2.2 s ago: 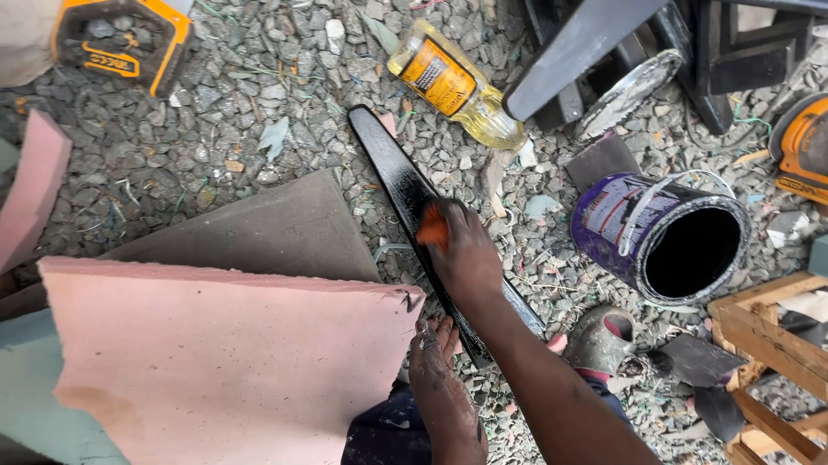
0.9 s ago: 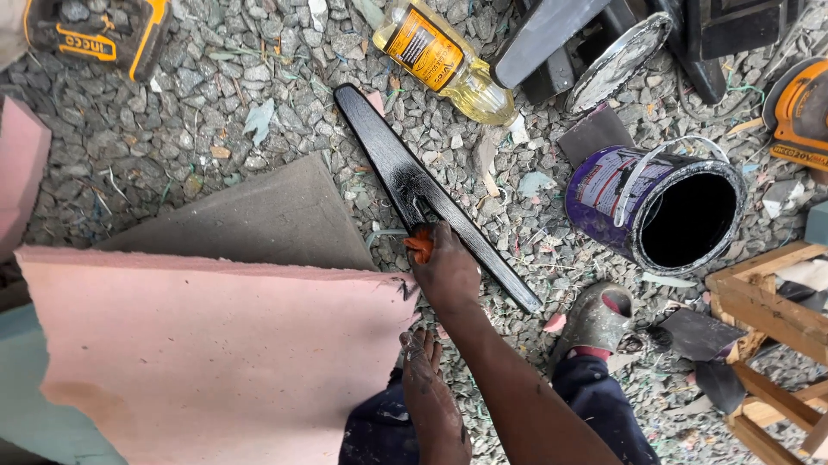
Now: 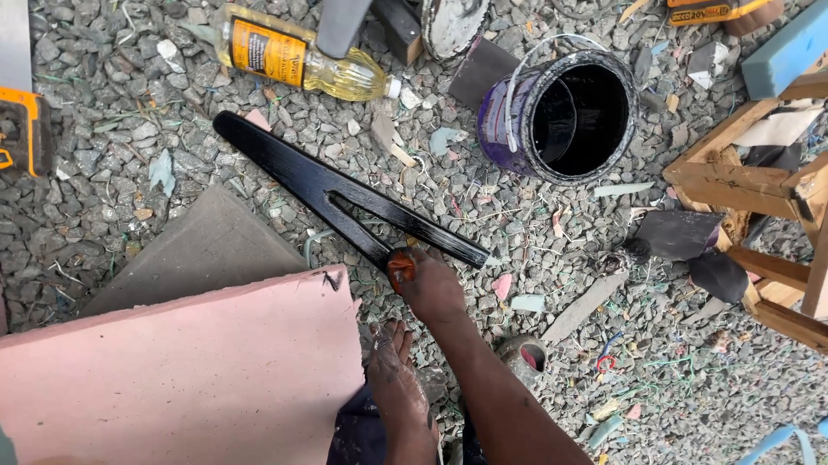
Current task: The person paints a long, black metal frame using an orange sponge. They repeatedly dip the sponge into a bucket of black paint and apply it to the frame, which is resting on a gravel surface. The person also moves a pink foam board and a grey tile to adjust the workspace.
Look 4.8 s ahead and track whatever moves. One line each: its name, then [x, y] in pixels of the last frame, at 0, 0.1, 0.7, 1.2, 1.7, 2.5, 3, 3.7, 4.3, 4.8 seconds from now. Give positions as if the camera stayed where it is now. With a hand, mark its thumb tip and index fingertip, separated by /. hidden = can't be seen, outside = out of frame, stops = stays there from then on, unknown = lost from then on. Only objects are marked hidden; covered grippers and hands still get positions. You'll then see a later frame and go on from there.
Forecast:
orange paint sponge: [401, 266] [414, 273] [458, 293] [427, 295] [490, 315] [561, 114] [540, 117] [567, 120] [545, 157] [438, 224]
left hand: [384, 340]/[393, 324] [388, 339]/[396, 323] [421, 337]/[428, 320] [384, 338]/[396, 320] [408, 326]/[416, 309] [547, 239]/[553, 222] [479, 219]/[486, 215] [479, 246]/[486, 240] [445, 262]/[453, 245] [351, 276]/[365, 260]
right hand: [403, 276]/[408, 254] [411, 280]/[415, 267] [478, 320]/[455, 294] [425, 305]/[431, 294] [485, 327]/[507, 303] [561, 120]/[580, 100] [548, 120]/[548, 114] [592, 101]/[581, 114] [557, 138]/[559, 160] [455, 238]/[456, 247]

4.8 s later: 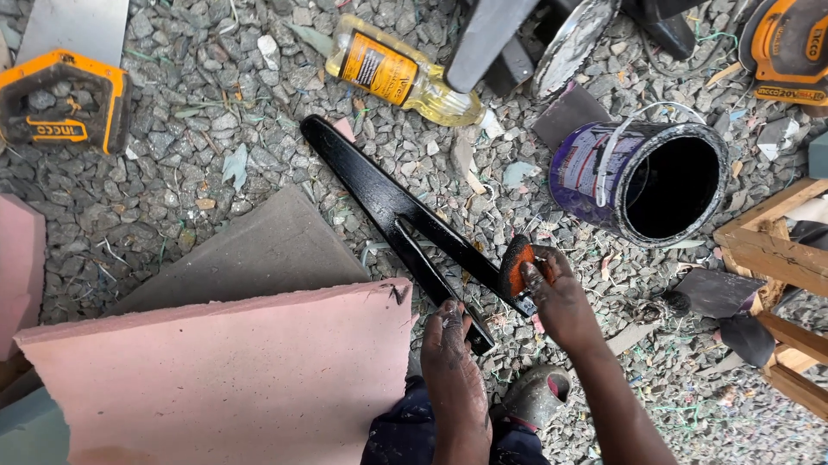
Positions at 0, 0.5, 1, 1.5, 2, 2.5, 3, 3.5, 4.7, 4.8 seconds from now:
orange paint sponge: [520, 267] [389, 217] [309, 144] [450, 249] [547, 328] [391, 249] [474, 357] [470, 332] [460, 310] [415, 278]
large pink foam board: [220, 385] [220, 385] [220, 385] [220, 385] [220, 385] [220, 385] [217, 390] [233, 439] [212, 378] [214, 378]
flat grey foam slab: [265, 252] [265, 252] [265, 252] [265, 252] [265, 252] [265, 252] [265, 252] [97, 412] [242, 230] [242, 230]
left hand: [451, 318]/[454, 298] [374, 297]/[380, 279] [288, 290]/[322, 270] [385, 329]/[410, 307] [415, 339]/[429, 318] [374, 321]/[388, 303] [399, 305]/[409, 295] [277, 356]/[255, 352] [395, 305]/[393, 289] [392, 310]/[387, 291]
right hand: [540, 286]/[535, 293] [381, 220]/[401, 207] [304, 160]/[327, 122] [448, 257]/[468, 245] [546, 329]/[562, 329] [387, 257]/[403, 288] [467, 360]/[486, 348] [463, 338]/[489, 308] [452, 327]/[463, 291] [411, 294]/[415, 259]

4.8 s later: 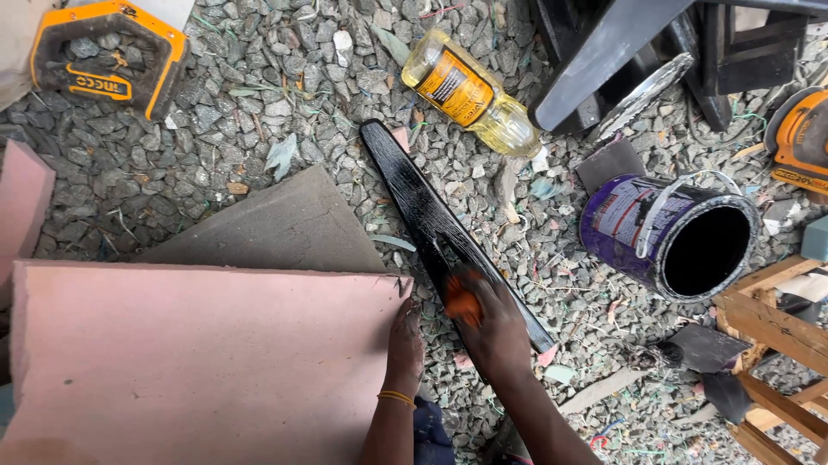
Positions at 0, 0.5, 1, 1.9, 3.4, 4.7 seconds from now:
orange paint sponge: [463, 297] [391, 225] [461, 366] [503, 385] outside [494, 400]
large pink foam board: [207, 368] [197, 360] [191, 357] outside stops
left hand: [410, 322]/[406, 302] [383, 293]/[393, 277] [402, 289]/[411, 276] [431, 375]/[436, 354] outside/[551, 460] [421, 405]/[436, 389]
right hand: [457, 313]/[465, 278] [403, 241]/[397, 214] [462, 381]/[469, 348] [499, 399]/[513, 371] outside/[656, 458] [526, 404]/[503, 387]

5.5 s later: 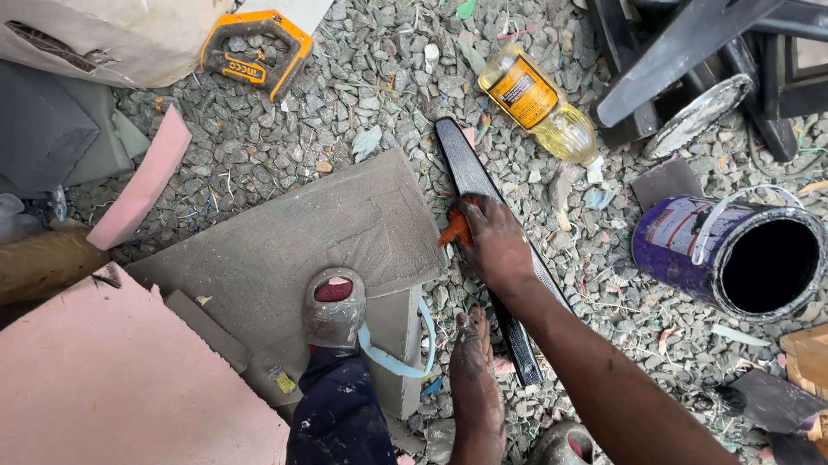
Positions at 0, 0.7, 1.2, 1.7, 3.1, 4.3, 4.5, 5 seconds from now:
orange paint sponge: [458, 223] [560, 360] outside [660, 403] [796, 277] [765, 307] [754, 302] [750, 309]
left hand: [459, 324]/[475, 307] [458, 341]/[465, 322] [555, 464]/[555, 456] [670, 445]/[651, 416] [691, 288]/[672, 284] [678, 321]/[660, 297] [683, 310]/[656, 297] [693, 294]/[666, 290]
right hand: [465, 250]/[466, 206] [512, 394]/[498, 365] outside [691, 447]/[698, 411] [813, 306]/[814, 294] [794, 317]/[805, 300] [780, 321]/[796, 300] [768, 332]/[777, 318]

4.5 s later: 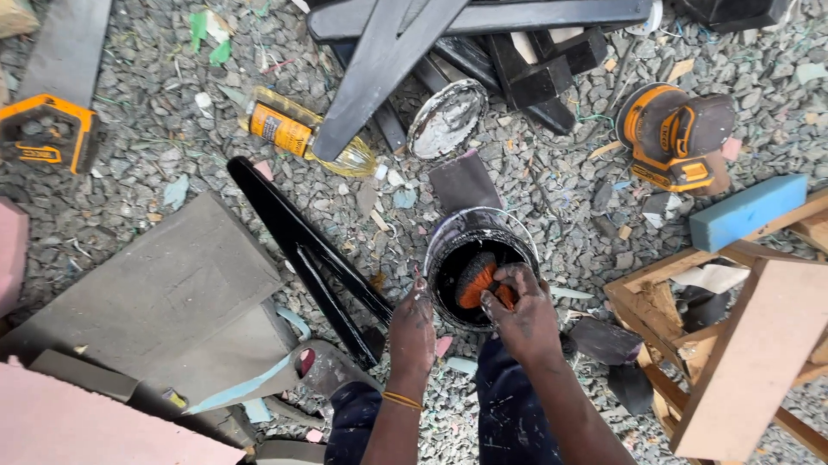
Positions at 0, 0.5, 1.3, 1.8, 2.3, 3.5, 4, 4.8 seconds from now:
orange paint sponge: [481, 282] [472, 290] [477, 282] [467, 265] [464, 258] [453, 287] [450, 296] [335, 319]
left hand: [427, 297]/[422, 285] [418, 288]/[418, 281] [425, 286]/[423, 285] [436, 319]/[431, 302] [424, 330]/[429, 312] [392, 336]/[432, 319] [392, 340]/[432, 321] [331, 420]/[346, 394]
right hand: [486, 299]/[524, 271] [482, 308]/[493, 294] [482, 300]/[493, 284] [463, 281]/[478, 263] [468, 264]/[477, 252] [450, 288]/[453, 278] [449, 297]/[452, 283] [331, 324]/[350, 303]

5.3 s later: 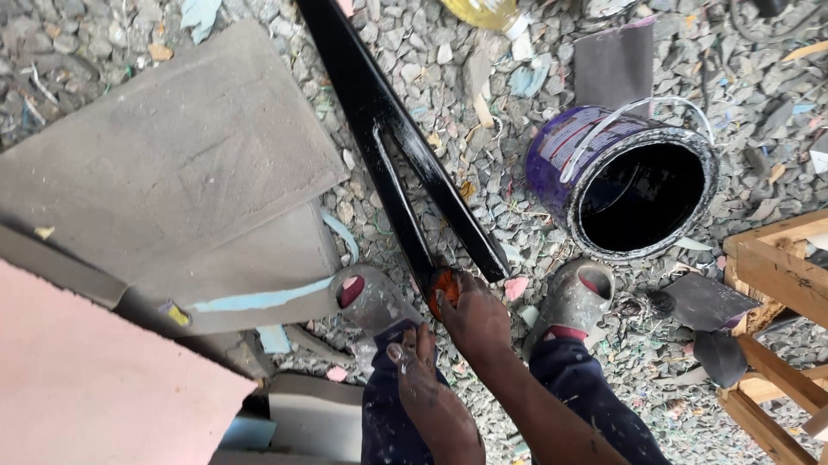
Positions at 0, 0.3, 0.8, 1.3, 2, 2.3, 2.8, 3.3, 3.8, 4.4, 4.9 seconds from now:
orange paint sponge: [444, 291] [449, 292] [444, 298] [430, 250] [545, 302] [589, 271] [762, 304] outside outside outside outside
left hand: [390, 352]/[415, 327] [390, 353]/[406, 325] [389, 351]/[404, 321] [380, 357]/[402, 324] [445, 331]/[471, 301] [530, 303]/[544, 283] [720, 364]/[698, 343] outside outside outside outside
right hand: [437, 290]/[458, 281] [464, 292]/[462, 277] [461, 297]/[452, 292] [439, 249]/[444, 245] [558, 285]/[537, 276] [607, 288]/[588, 290] [772, 354]/[740, 349] outside outside outside outside

